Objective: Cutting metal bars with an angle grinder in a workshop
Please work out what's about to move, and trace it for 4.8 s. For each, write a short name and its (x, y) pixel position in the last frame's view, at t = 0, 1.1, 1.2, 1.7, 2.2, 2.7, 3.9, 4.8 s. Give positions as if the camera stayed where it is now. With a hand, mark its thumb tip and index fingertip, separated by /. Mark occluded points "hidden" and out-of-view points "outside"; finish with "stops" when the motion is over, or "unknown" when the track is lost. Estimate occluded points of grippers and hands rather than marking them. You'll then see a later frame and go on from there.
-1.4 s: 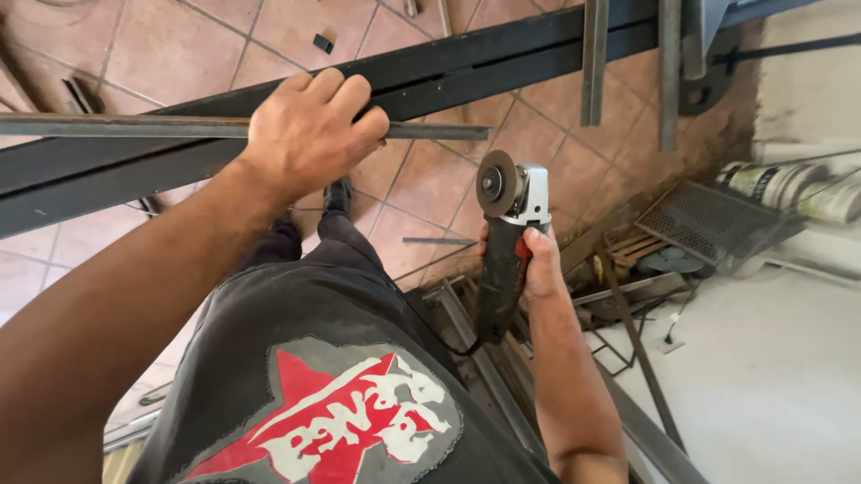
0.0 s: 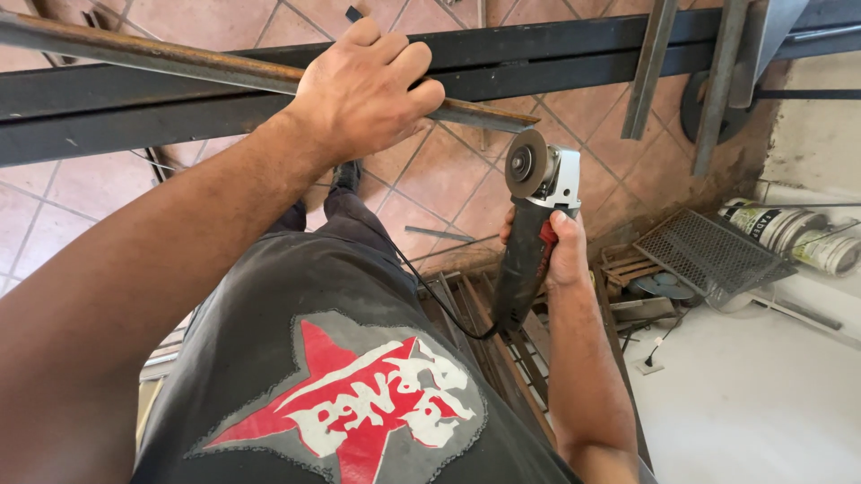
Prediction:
angle grinder: (531, 229) (531, 227) (528, 243) (545, 260) (564, 234) (557, 238) (555, 224) (558, 219)
long steel angle bar: (249, 73) (234, 71) (224, 65) (233, 62) (237, 55) (249, 51) (223, 55) (216, 51)
left hand: (421, 104)/(411, 95) (412, 89)/(413, 96) (424, 111)/(418, 97) (425, 97)/(425, 99) (451, 102)/(433, 90) (447, 93)/(429, 88) (441, 91)/(428, 92) (458, 107)/(432, 92)
right hand: (552, 212)/(519, 202) (554, 216)/(524, 206) (552, 226)/(544, 219) (577, 251)/(530, 234) (601, 206)/(545, 209) (596, 202)/(540, 208) (591, 187)/(538, 192) (594, 180)/(540, 190)

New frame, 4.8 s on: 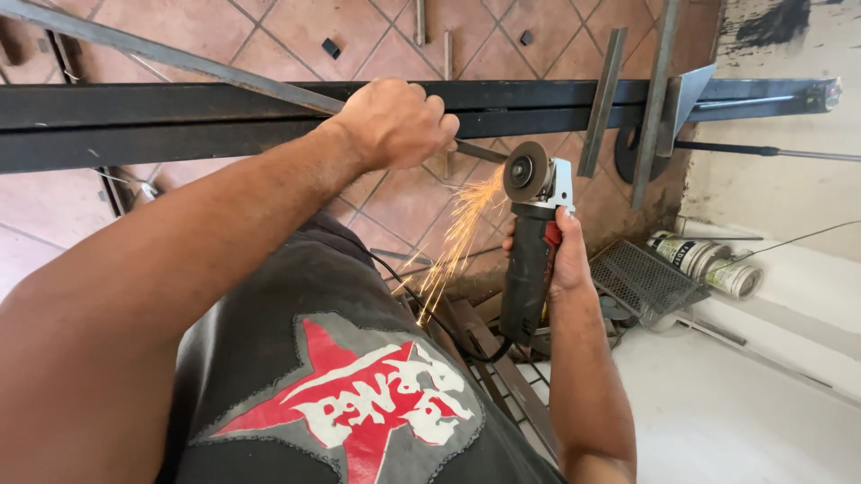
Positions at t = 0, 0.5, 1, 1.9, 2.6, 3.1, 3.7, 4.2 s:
long steel angle bar: (242, 79) (250, 79) (255, 81) (271, 84) stops
right hand: (561, 208)/(516, 215) (565, 203)/(513, 214) (560, 204)/(512, 212) (570, 205)/(568, 224) (561, 200)/(512, 210) (564, 202)/(515, 214) (564, 198)/(513, 217) (566, 199)/(518, 207)

